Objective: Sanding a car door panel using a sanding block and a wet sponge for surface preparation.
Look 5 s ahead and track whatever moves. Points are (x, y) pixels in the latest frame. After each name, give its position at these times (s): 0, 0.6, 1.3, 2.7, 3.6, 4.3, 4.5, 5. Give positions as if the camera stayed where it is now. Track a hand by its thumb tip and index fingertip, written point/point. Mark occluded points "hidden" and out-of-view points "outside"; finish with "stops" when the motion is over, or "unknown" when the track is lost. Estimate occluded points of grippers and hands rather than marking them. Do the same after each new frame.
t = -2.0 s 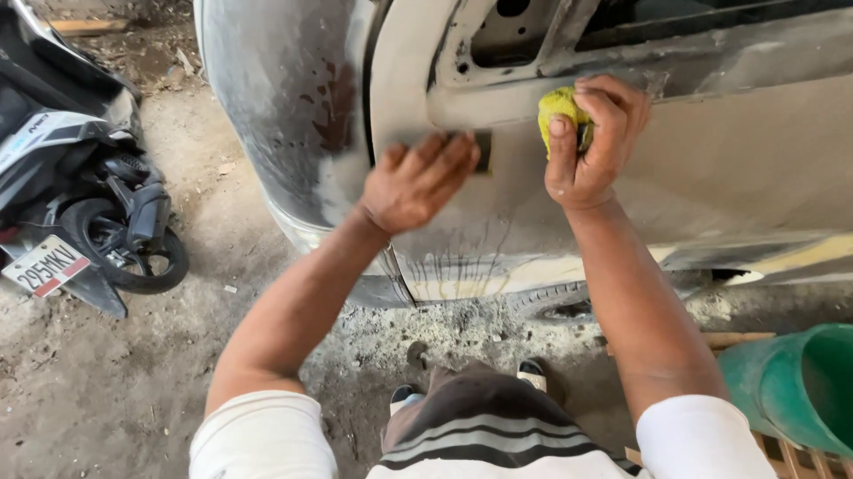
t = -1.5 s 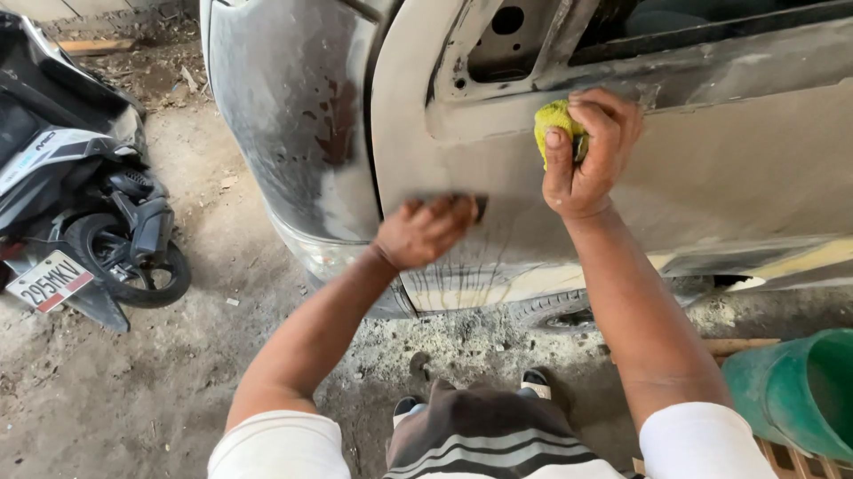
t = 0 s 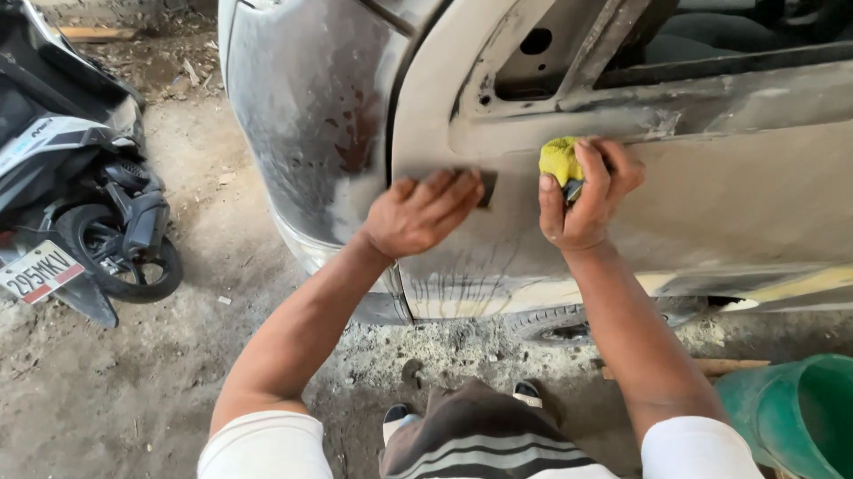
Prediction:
yellow sponge cloth: (561, 162) (455, 238) (489, 224) (635, 88) (628, 92) (625, 94) (626, 95) (627, 88)
yellow-brown sanding block: (478, 189) (433, 275) (459, 190) (479, 163) (526, 186) (531, 179) (518, 219) (509, 234)
left hand: (462, 209)/(477, 195) (425, 290)/(437, 271) (442, 210)/(459, 187) (457, 183)/(478, 161) (503, 203)/(522, 184) (514, 191)/(532, 171) (507, 232)/(522, 217) (496, 244)/(516, 235)
right hand: (546, 181)/(580, 146) (463, 253)/(450, 245) (494, 236)/(487, 225) (611, 97)/(647, 72) (607, 96)/(643, 71) stops

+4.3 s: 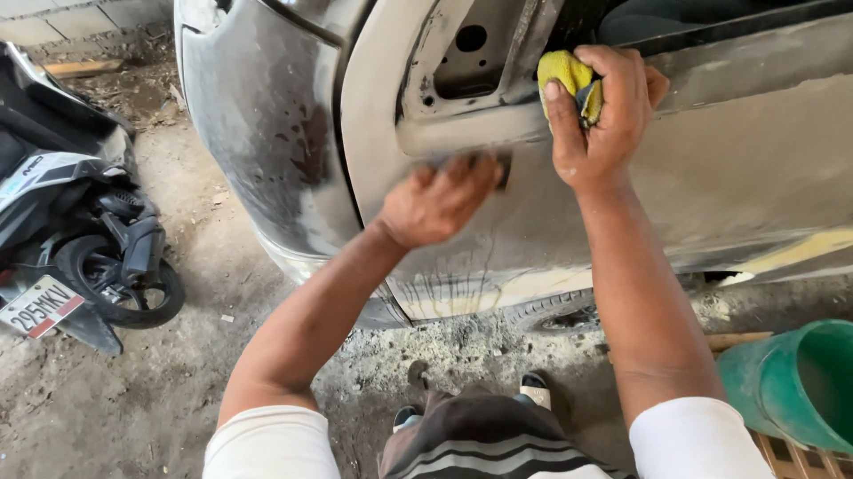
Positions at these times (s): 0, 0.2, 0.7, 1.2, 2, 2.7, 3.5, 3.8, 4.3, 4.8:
yellow-brown sanding block: (494, 172) (488, 212) (484, 228) (488, 237) (493, 221) (500, 194) (481, 236) (483, 215) (488, 223) (488, 236)
left hand: (480, 185)/(494, 163) (479, 226)/(492, 210) (472, 239)/(490, 228) (470, 259)/(481, 239) (480, 232)/(497, 218) (488, 210)/(498, 186) (461, 243)/(477, 230) (471, 225)/(484, 210) (472, 238)/(490, 215) (469, 246)/(490, 231)

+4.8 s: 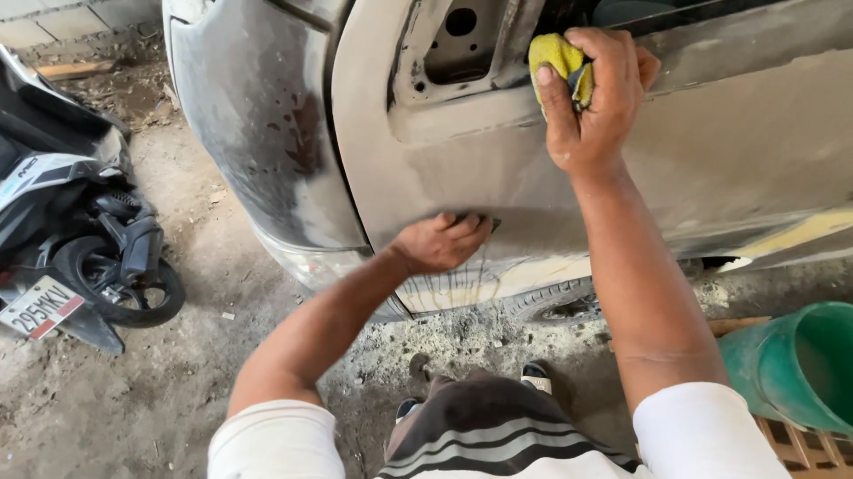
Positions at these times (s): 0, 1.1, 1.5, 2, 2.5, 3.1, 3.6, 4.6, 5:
yellow sponge cloth: (560, 63) (566, 65) (570, 66) (570, 66) (570, 67) (564, 65) (579, 65) stops
yellow-brown sanding block: (488, 224) (484, 154) (475, 144) (500, 152) (487, 198) (492, 210) (462, 164) (446, 158) (462, 152)
left hand: (469, 233)/(491, 218) (469, 184)/(485, 160) (468, 171)/(478, 149) (490, 173)/(500, 145) (477, 218)/(491, 197) (485, 204)/(490, 187) (454, 177)/(467, 168) (438, 177)/(439, 154) (448, 171)/(458, 149)
right hand: (543, 69)/(573, 40) (548, 75)/(578, 45) (554, 69)/(583, 42) (551, 72)/(581, 43) (550, 69)/(581, 38) (551, 72)/(581, 42) (557, 72)/(590, 40) stops

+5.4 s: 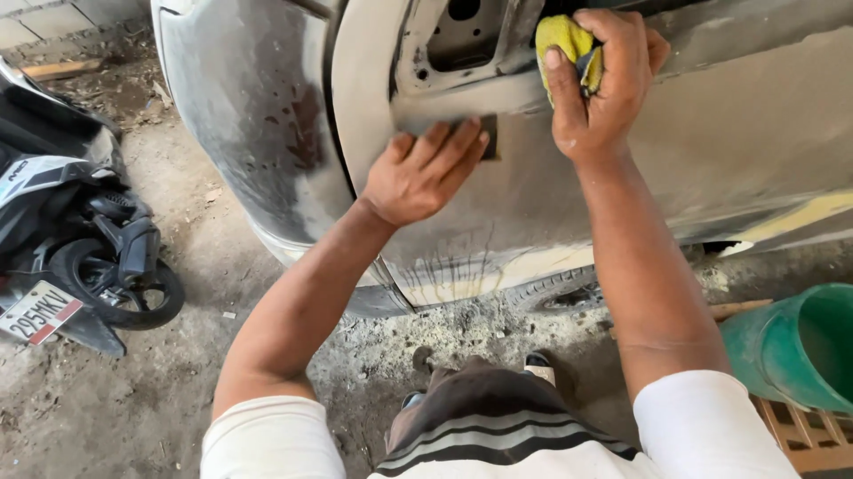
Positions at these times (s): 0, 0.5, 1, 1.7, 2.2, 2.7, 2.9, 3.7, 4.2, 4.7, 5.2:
yellow sponge cloth: (566, 47) (569, 50) (437, 207) (454, 172) (467, 277) (518, 283) (526, 285) (485, 267) (450, 234) (438, 238) (462, 259)
yellow-brown sanding block: (482, 138) (499, 148) (452, 247) hidden hidden hidden hidden hidden hidden (513, 284) (513, 284)
left hand: (474, 172)/(481, 148) (482, 173)/(498, 143) (445, 266)/(452, 253) (438, 295)/(437, 283) (448, 265)/(451, 252) (490, 263)/(497, 248) (502, 264)/(512, 254) (483, 263)/(482, 260) (449, 231)/(444, 224) (439, 238)/(428, 226) (465, 258)/(453, 250)
right hand: (551, 57)/(581, 24) (549, 59)/(580, 28) (448, 219)/(440, 201) (452, 187)/(451, 178) (472, 284)/(460, 263) (521, 265)/(512, 252) (525, 264)/(517, 249) (492, 247)/(503, 253) (460, 216)/(468, 220) (447, 234)/(446, 222) (468, 252)/(466, 246)

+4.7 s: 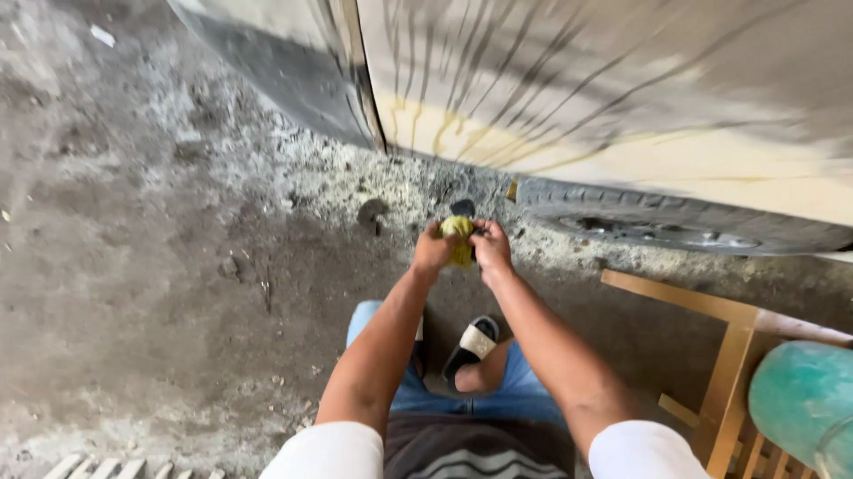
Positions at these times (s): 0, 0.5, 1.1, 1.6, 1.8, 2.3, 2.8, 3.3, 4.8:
yellow sponge cloth: (457, 238) (476, 295) (473, 394) (461, 427) (458, 417) (453, 413) (443, 407) (452, 405) (626, 216)
yellow-brown sanding block: (512, 190) (512, 190) (512, 190) (512, 190) (512, 190) (512, 190) (480, 312) (435, 308) (670, 208)
dark sandpaper piece: (462, 208) (462, 208) (462, 208) (470, 373) (459, 364) (434, 323) (417, 324) (444, 355) (639, 216)
left hand: (458, 233)/(451, 221) (480, 292)/(469, 282) (474, 386)/(474, 384) (460, 413)/(462, 412) (457, 403)/(459, 403) (453, 401)/(454, 403) (445, 399)/(447, 397) (453, 394)/(456, 393) (637, 215)/(635, 215)
right hand: (470, 236)/(473, 222) (485, 288)/(485, 282) (493, 368)/(496, 354) (479, 418)/(483, 407) (482, 405)/(480, 403) (514, 399)/(522, 387) (510, 383)/(515, 371) (467, 396)/(463, 386) (653, 222)/(660, 218)

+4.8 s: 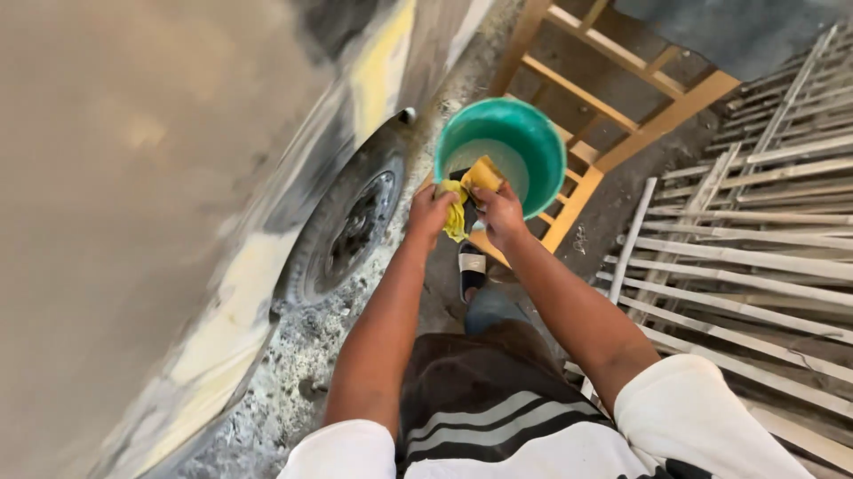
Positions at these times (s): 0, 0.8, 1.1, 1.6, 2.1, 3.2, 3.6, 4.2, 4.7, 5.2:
yellow sponge cloth: (453, 208) hidden hidden (473, 189) (482, 223) (477, 227) (490, 183) (474, 228) (480, 210) (483, 209)
yellow-brown sanding block: (484, 177) hidden hidden outside hidden hidden hidden hidden hidden hidden
dark sandpaper piece: (465, 200) hidden hidden (492, 163) (507, 173) (493, 218) (505, 192) (490, 216) (495, 204) (517, 189)
left hand: (461, 201)/(461, 199) (468, 111)/(457, 112) (486, 141)/(484, 149) (484, 167)/(483, 171) (488, 202)/(489, 200) (493, 212)/(487, 205) (503, 186)/(500, 180) (490, 209)/(485, 208) (498, 192)/(498, 191) (512, 178)/(505, 191)
right hand: (482, 196)/(487, 185) (487, 113)/(488, 121) (509, 154)/(516, 160) (492, 153)/(497, 157) (519, 175)/(527, 180) (507, 216)/(508, 219) (519, 207)/(520, 208) (504, 223)/(513, 218) (503, 214)/(515, 216) (514, 197)/(524, 190)

